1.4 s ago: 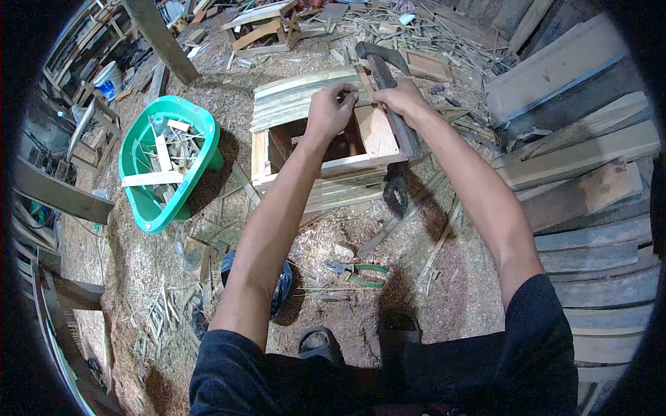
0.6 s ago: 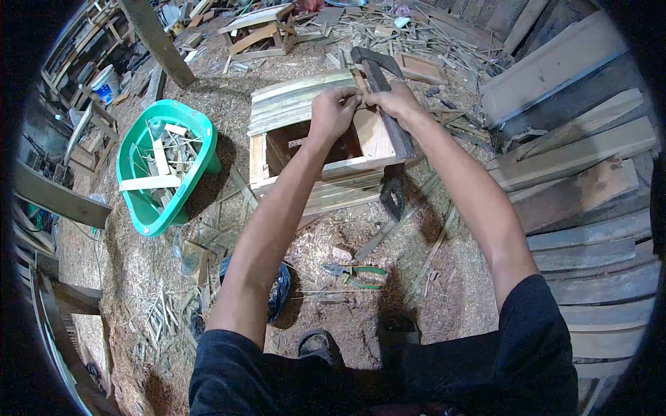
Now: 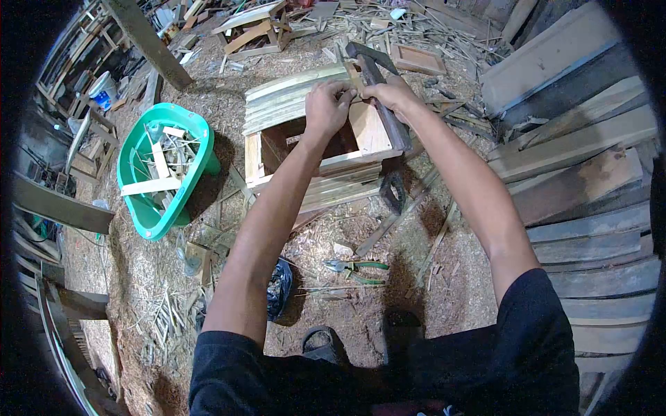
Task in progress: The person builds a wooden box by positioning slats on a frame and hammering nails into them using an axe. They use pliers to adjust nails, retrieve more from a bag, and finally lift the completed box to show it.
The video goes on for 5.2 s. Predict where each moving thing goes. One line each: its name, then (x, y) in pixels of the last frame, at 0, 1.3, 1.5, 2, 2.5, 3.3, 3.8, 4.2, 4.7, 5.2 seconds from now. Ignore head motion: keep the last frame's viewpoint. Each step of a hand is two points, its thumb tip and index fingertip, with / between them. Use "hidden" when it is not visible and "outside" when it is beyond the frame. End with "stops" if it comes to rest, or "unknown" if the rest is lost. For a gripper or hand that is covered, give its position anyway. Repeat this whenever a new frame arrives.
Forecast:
axe with dark wooden handle: (378, 87) (389, 85) (406, 67) (405, 79) (402, 92) (408, 88) (406, 92) (404, 91) (394, 86) (400, 85)
right hand: (362, 95)/(368, 96) (370, 88)/(378, 89) (388, 74)/(404, 60) (409, 99)/(410, 74) (413, 107)/(411, 82) (414, 104)/(416, 78) (407, 110)/(415, 86) (396, 101)/(408, 85) (391, 97)/(399, 82) (394, 97)/(403, 79)

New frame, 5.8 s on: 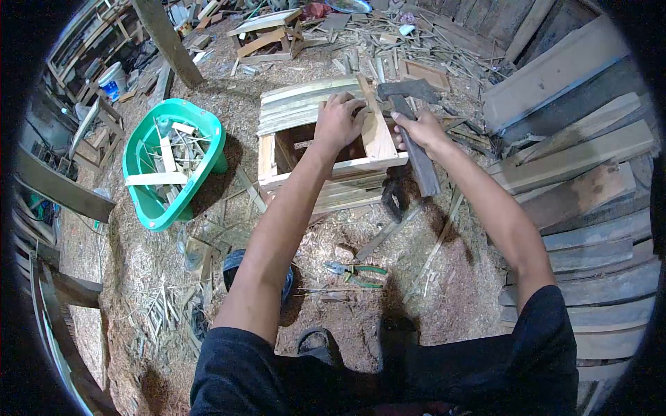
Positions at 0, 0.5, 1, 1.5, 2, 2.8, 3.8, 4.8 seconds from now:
slatted wooden box: (330, 144) (326, 144) (323, 142) (322, 142) (322, 145) (287, 51) hidden hidden
axe with dark wooden handle: (410, 127) (397, 118) (392, 115) (395, 121) (395, 123) (451, 80) hidden hidden
left hand: (364, 114)/(362, 107) (343, 121)/(332, 95) (312, 121)/(291, 101) (290, 114)/(248, 104) (278, 118)/(270, 131) (198, 53)/(194, 90) unknown
right hand: (392, 113)/(397, 120) (379, 108)/(392, 114) (375, 110)/(385, 110) (370, 119)/(379, 113) (371, 120)/(381, 116) (425, 63)/(428, 70) unknown

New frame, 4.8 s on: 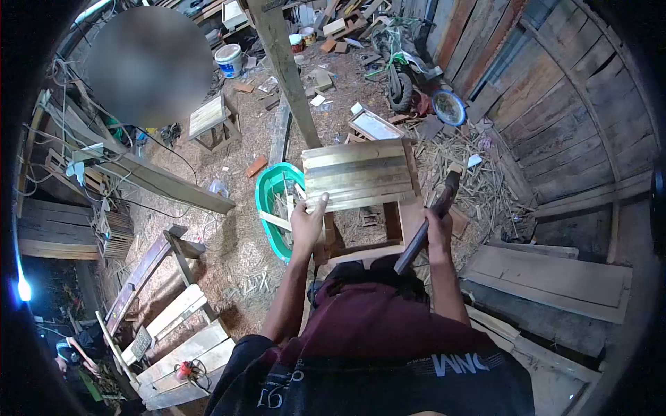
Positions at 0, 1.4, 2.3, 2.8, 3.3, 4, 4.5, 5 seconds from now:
slatted wooden box: (362, 198) (350, 112) (327, 98) (358, 80) (383, 92) (378, 115) stops
axe with dark wooden handle: (431, 218) (383, 84) (365, 75) (398, 71) (420, 96) (404, 120) stops
left hand: (325, 197)/(319, 201) (339, 130)/(334, 139) (313, 109)/(311, 120) (343, 86)/(337, 96) (367, 92)/(361, 98) (361, 113)/(357, 119) (357, 114)/(352, 120) (388, 116)/(388, 108)
right hand: (425, 208)/(429, 213) (375, 82)/(378, 82) (355, 72)/(358, 73) (391, 67)/(393, 70) (415, 93)/(416, 95) (399, 119)/(399, 117) stops

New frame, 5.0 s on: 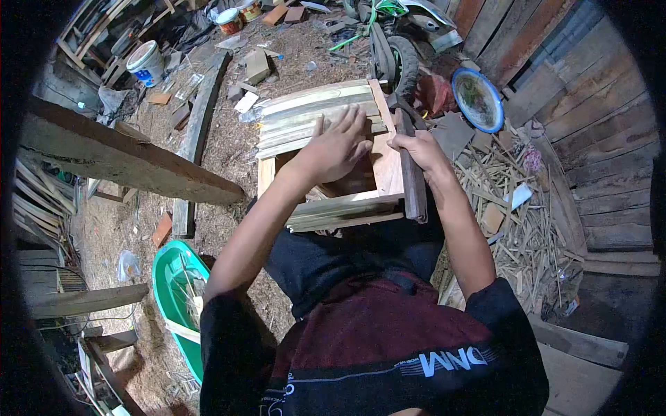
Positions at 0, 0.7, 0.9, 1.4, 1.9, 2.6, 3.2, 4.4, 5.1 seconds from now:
axe with dark wooden handle: (409, 154) (431, 108) (425, 108) (425, 118) (426, 109) (427, 107) (431, 128) (435, 126) (433, 116)
left hand: (361, 143)/(361, 112) (357, 140)/(367, 112) (355, 141)/(367, 112) (354, 143)/(365, 111) (353, 140)/(365, 112) (355, 139)/(365, 112) (350, 147)/(369, 125) (360, 133)/(381, 119) (361, 135)/(381, 122)
right hand: (391, 140)/(390, 145) (431, 126)/(432, 97) (431, 130)/(426, 99) (432, 137)/(427, 106) (433, 127)/(428, 96) (438, 120)/(430, 97) (426, 147)/(434, 124) (413, 135)/(425, 122) (423, 130)/(437, 115)

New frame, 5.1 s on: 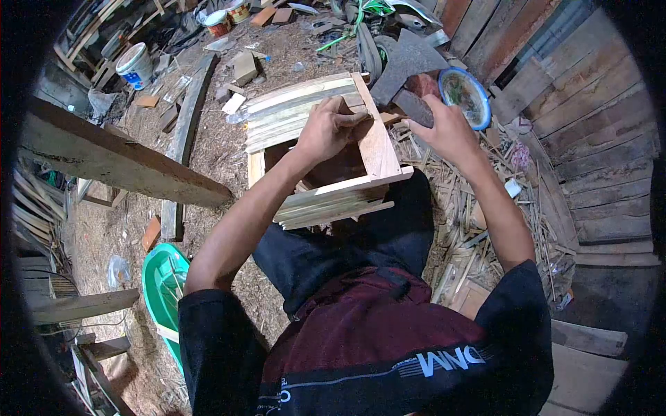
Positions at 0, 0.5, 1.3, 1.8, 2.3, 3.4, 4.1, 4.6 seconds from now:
axe with dark wooden handle: (418, 108) (413, 108) (408, 109) (410, 99) (413, 88) (406, 100) (411, 143) (396, 136)
left hand: (347, 130)/(367, 116) (343, 134)/(366, 115) (346, 137)/(367, 118) (343, 139)/(366, 116) (343, 138)/(368, 116) (341, 138)/(366, 117) (272, 116)/(253, 102) (250, 148)/(262, 156)
right hand: (409, 122)/(423, 108) (405, 122)/(420, 109) (404, 125)/(415, 109) (404, 115)/(417, 101) (402, 100)/(418, 86) (402, 116)/(414, 101) (381, 131)/(382, 123) (380, 136)/(376, 132)

